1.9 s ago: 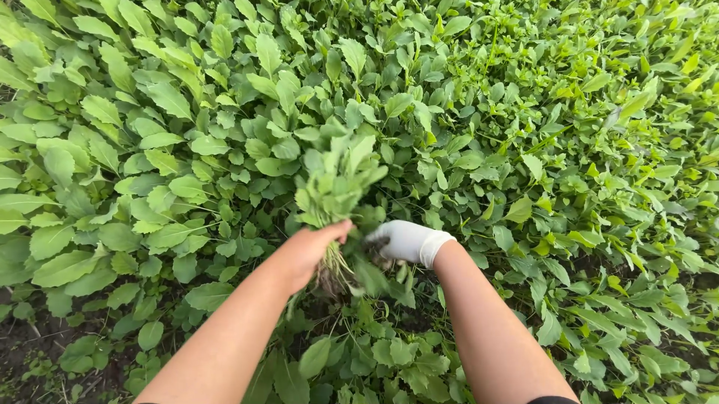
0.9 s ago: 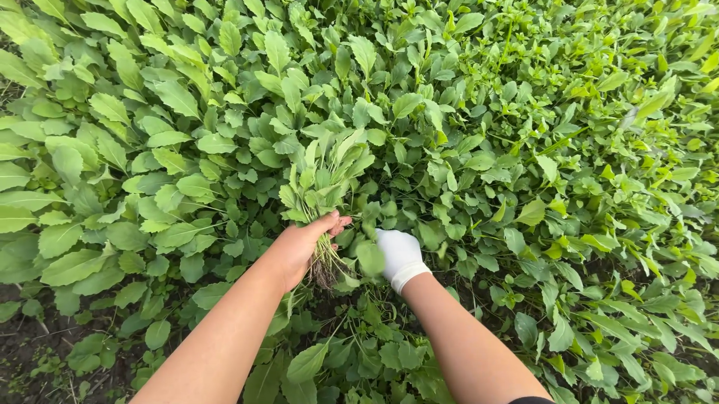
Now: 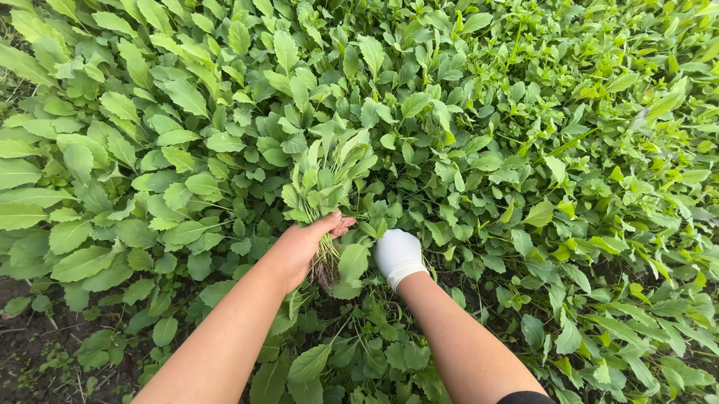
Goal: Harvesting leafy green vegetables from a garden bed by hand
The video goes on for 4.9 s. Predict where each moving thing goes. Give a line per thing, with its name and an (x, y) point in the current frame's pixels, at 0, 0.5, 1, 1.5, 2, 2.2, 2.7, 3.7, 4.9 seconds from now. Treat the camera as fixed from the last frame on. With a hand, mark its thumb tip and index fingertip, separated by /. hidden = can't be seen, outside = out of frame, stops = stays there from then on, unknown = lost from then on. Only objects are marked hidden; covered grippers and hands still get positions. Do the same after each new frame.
bunch of leafy greens with roots: (326, 200) (320, 193) (307, 156) (321, 138) (275, 146) (234, 145) (155, 137) (212, 193) (195, 190)
slender leafy seedling: (366, 233) (385, 213) (410, 128) hidden hidden hidden hidden hidden hidden
left hand: (343, 217)/(316, 229) (340, 211)/(337, 228) (334, 171)/(352, 186) (352, 173)/(335, 157) (310, 165)/(295, 151) (268, 157)/(271, 165) (203, 158)/(178, 163) (232, 217)/(240, 220) (221, 213)/(233, 213)
right hand: (383, 245)/(384, 252) (379, 241)/(382, 247) (374, 193)/(380, 188) (333, 175)/(335, 170) (336, 162)/(320, 130) (333, 200)/(312, 195) (301, 211)/(291, 198) (314, 296)/(295, 288) (295, 283)/(293, 282)

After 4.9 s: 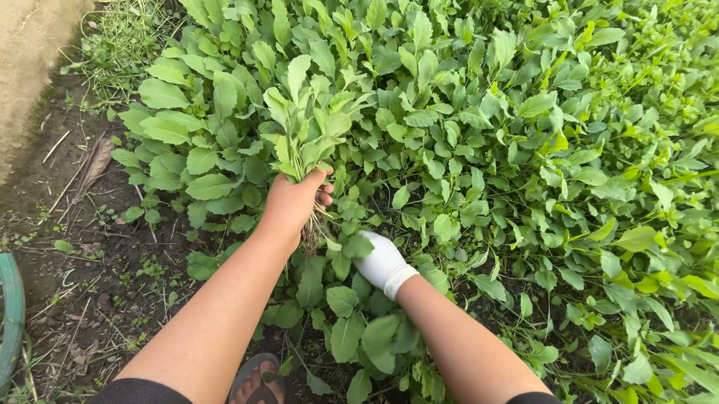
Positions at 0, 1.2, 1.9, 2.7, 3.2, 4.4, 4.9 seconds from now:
bunch of leafy greens with roots: (303, 144) (303, 149) (299, 149) (275, 112) outside (575, 150) (631, 197)
broad-leaved seedling: hidden hidden (391, 203) (420, 143) (621, 42) outside outside
left hand: (321, 169)/(327, 173) (319, 176)/(327, 177) (316, 174)/(324, 176) (300, 137)/(309, 137) outside (585, 239)/(571, 218) (651, 285)/(614, 236)
right hand: (353, 254)/(350, 253) (380, 229)/(375, 223) (374, 233)/(371, 228) (381, 169)/(379, 165) (525, 119)/(511, 122) outside (717, 356)/(690, 328)

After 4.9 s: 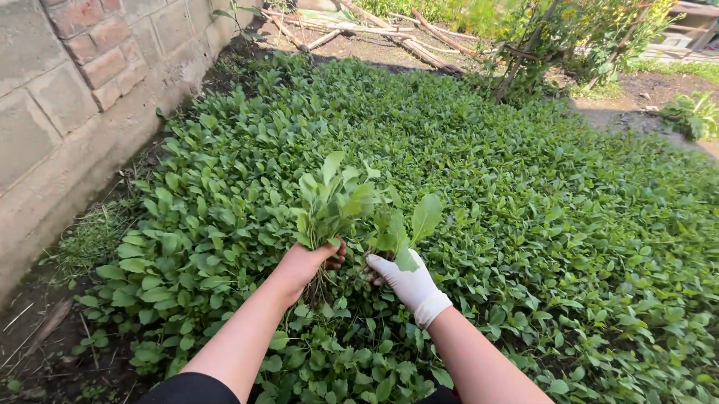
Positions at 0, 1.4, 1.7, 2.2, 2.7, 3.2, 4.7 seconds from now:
bunch of leafy greens with roots: (326, 219) (332, 217) (317, 212) (278, 205) (280, 202) (277, 205) (253, 202)
left hand: (340, 243)/(339, 238) (354, 232)/(331, 226) (333, 231)/(319, 224) (299, 216)/(286, 216) (304, 220)/(286, 218) (303, 218)/(285, 219) (279, 205)/(293, 210)
right hand: (363, 257)/(365, 257) (343, 243)/(346, 238) (337, 244)/(335, 235) (309, 242)/(307, 244) (311, 240)/(310, 237) (317, 235)/(317, 232) (333, 235)/(340, 228)

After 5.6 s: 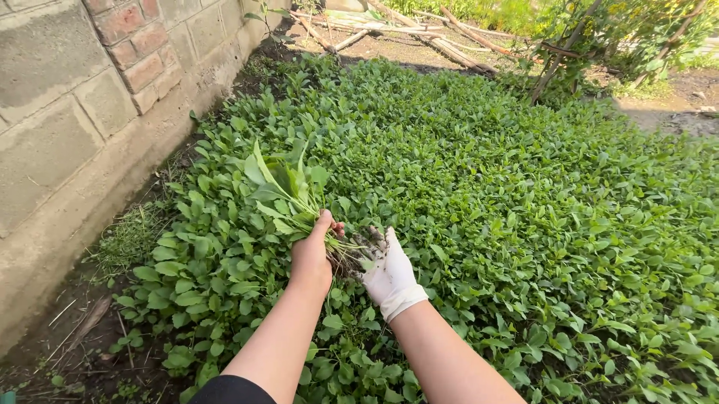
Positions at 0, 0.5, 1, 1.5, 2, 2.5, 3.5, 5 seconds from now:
bunch of leafy greens with roots: (298, 208) (315, 204) (352, 213) (283, 223) (266, 216) (273, 215) (268, 217) (322, 223)
left hand: (326, 211)/(334, 226) (347, 213)/(352, 218) (372, 217)/(361, 225) (308, 215)/(323, 227) (287, 208)/(299, 219) (314, 213)/(315, 205) (308, 211)/(316, 212) (355, 228)/(334, 242)
right hand: (378, 224)/(360, 226) (369, 234)/(350, 240) (392, 228)/(364, 230) (378, 230)/(359, 240) (350, 259)/(346, 255) (343, 255)/(346, 253) (356, 243)/(353, 227) (361, 246)/(356, 242)

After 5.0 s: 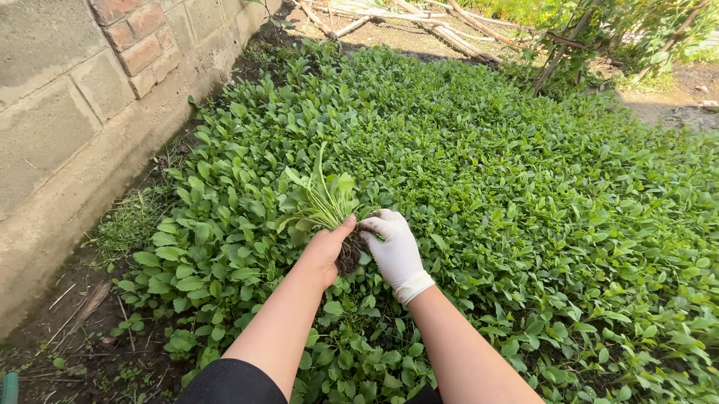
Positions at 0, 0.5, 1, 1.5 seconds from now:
bunch of leafy greens with roots: (326, 211) (336, 194) (400, 215) (470, 207)
left hand: (359, 216)/(337, 230) (350, 231)/(340, 229) (361, 249)/(365, 234) (382, 249)/(366, 213)
right hand: (365, 234)/(360, 230) (352, 218)/(348, 227) (375, 212)/(361, 219) (437, 204)/(430, 205)

